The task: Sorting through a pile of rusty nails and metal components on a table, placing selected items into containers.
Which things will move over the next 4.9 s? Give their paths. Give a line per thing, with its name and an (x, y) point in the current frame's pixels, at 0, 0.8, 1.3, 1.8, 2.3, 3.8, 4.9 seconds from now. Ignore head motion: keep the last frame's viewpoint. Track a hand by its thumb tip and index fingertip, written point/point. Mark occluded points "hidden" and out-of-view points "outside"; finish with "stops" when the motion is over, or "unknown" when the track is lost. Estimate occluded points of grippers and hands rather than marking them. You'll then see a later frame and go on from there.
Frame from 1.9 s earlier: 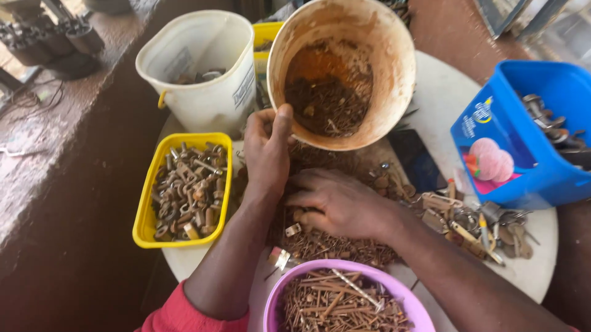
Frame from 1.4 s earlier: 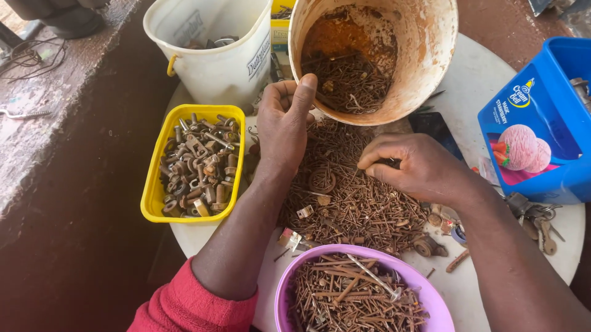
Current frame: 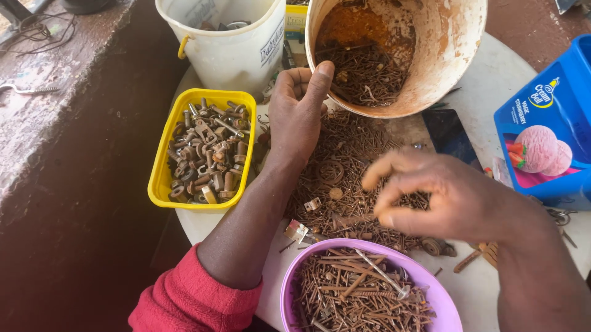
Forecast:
rust-stained white bucket: (395, 44) (392, 36) (392, 35) (392, 37) (393, 36) (392, 36) (389, 33)
rusty metal ring: (328, 171) hidden hidden (371, 174) (372, 175) hidden hidden
right hand: (385, 219)/(386, 224) (353, 170)/(341, 156) (376, 171)/(363, 159) (380, 159)/(366, 153) (376, 157)/(364, 153) (360, 167)/(344, 155) (351, 203)/(336, 176)

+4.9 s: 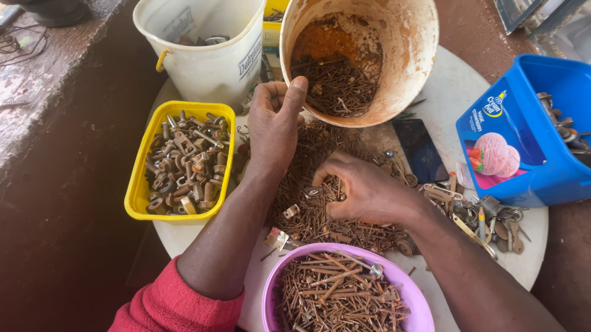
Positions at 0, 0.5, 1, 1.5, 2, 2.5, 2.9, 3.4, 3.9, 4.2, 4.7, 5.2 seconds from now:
rust-stained white bucket: (358, 52) (357, 45) (354, 45) (362, 41) (359, 40) (358, 41) (355, 46) (353, 49) stops
handful of rusty nails: (334, 189) (352, 172) (363, 39) hidden hidden hidden hidden hidden hidden hidden hidden hidden
rusty bolt: hidden hidden hidden hidden hidden hidden hidden hidden (333, 220) (333, 220) (350, 179) hidden
left hand: (300, 80)/(292, 89) (300, 80)/(293, 93) (302, 81)/(295, 93) (308, 80)/(297, 92) (313, 79)/(298, 90) (307, 79)/(293, 90) stops
right hand: (329, 209)/(315, 184) (352, 194)/(340, 166) (363, 64)/(354, 34) (344, 183)/(332, 171) (259, 195)/(265, 173) (349, 164)/(335, 168) (390, 207)/(386, 198) (363, 199)/(357, 188) (353, 212)/(358, 196) (370, 173)/(365, 170) (357, 185)/(359, 183) (381, 225)/(385, 221)

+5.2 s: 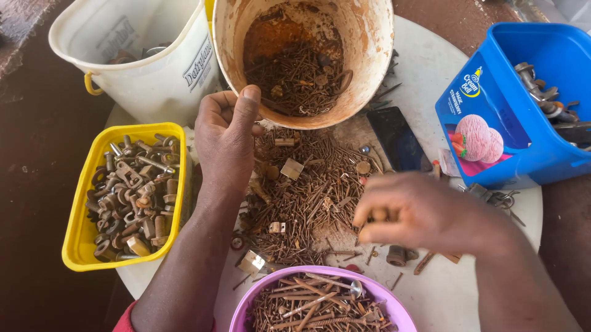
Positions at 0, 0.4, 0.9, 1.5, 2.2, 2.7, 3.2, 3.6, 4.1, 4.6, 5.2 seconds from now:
rust-stained white bucket: (303, 52) (302, 54) (302, 52) (301, 55) (304, 52) (303, 50) (303, 45) (305, 44) (305, 44) (304, 42) (301, 34)
handful of rusty nails: hidden hidden hidden hidden hidden hidden (309, 183) (309, 186) (338, 165) (330, 170) (328, 166)
right hand: (359, 238)/(363, 233) (327, 223)/(347, 231) (367, 209)/(367, 214) (363, 202)/(369, 206) (325, 216)/(309, 186) (309, 233)/(297, 166) (293, 195)/(293, 164) (293, 195)/(297, 168) (328, 156)/(321, 144) (317, 170)/(311, 151) (318, 173)/(311, 155)

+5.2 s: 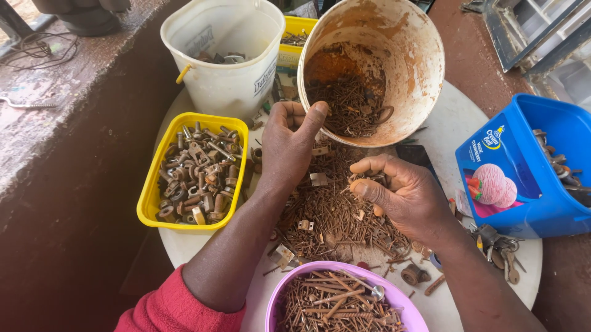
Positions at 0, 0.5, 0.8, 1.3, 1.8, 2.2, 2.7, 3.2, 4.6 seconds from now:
rust-stained white bucket: (371, 70) (369, 69) (371, 70) (370, 73) (372, 77) (373, 76) (375, 78) (375, 81) (375, 85)
handful of rusty nails: (369, 181) (355, 99) hidden hidden hidden hidden hidden hidden hidden
right hand: (360, 185)/(354, 169) (350, 67)/(348, 41) (368, 153)/(350, 148) (328, 200)/(316, 185) (291, 248)/(290, 200) (339, 216)/(328, 194) (331, 200)/(327, 197) (304, 258)/(287, 226) (311, 224)/(300, 219)

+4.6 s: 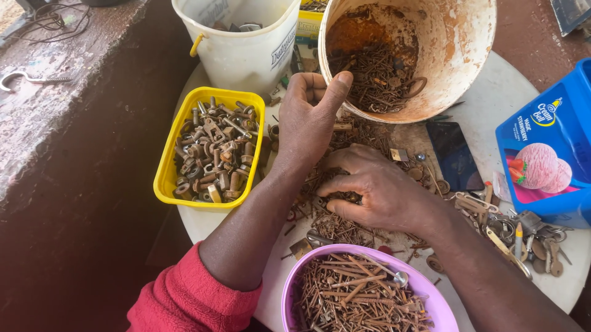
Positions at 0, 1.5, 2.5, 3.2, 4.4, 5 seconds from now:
right hand: (330, 203)/(318, 198) (357, 164)/(350, 173) (392, 172)/(393, 176) (389, 183)/(378, 165) (365, 198)/(363, 174) (360, 192)/(358, 180)

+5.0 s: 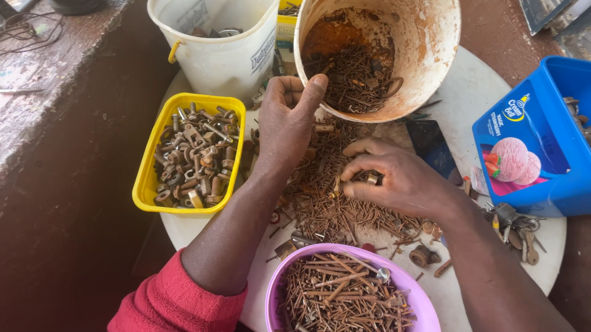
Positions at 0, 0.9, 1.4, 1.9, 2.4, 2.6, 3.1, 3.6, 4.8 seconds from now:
rust-stained white bucket: (377, 48) (375, 46) (371, 33) (370, 45) (372, 49) (373, 49) (372, 51) (373, 49) (371, 41)
handful of rusty nails: hidden hidden hidden hidden (359, 180) (366, 173) (364, 186) (374, 170) (342, 54)
small metal fitting: (373, 179) (280, 163) (198, 149) hidden hidden hidden hidden hidden hidden
left hand: (318, 80)/(307, 88) (320, 77)/(306, 87) (305, 84)/(293, 80) (315, 80)/(302, 93) (315, 79)/(302, 94) (315, 78)/(303, 88) (315, 77)/(304, 88) (316, 78)/(304, 88) (321, 80)/(306, 92)
right hand: (343, 191)/(341, 180) (345, 171)/(341, 167) (237, 158)/(234, 151) (374, 168)/(371, 150) (356, 202)/(342, 159) (356, 181)/(342, 151) (356, 219)/(345, 157) (374, 184)/(362, 163) (339, 35)/(349, 6)

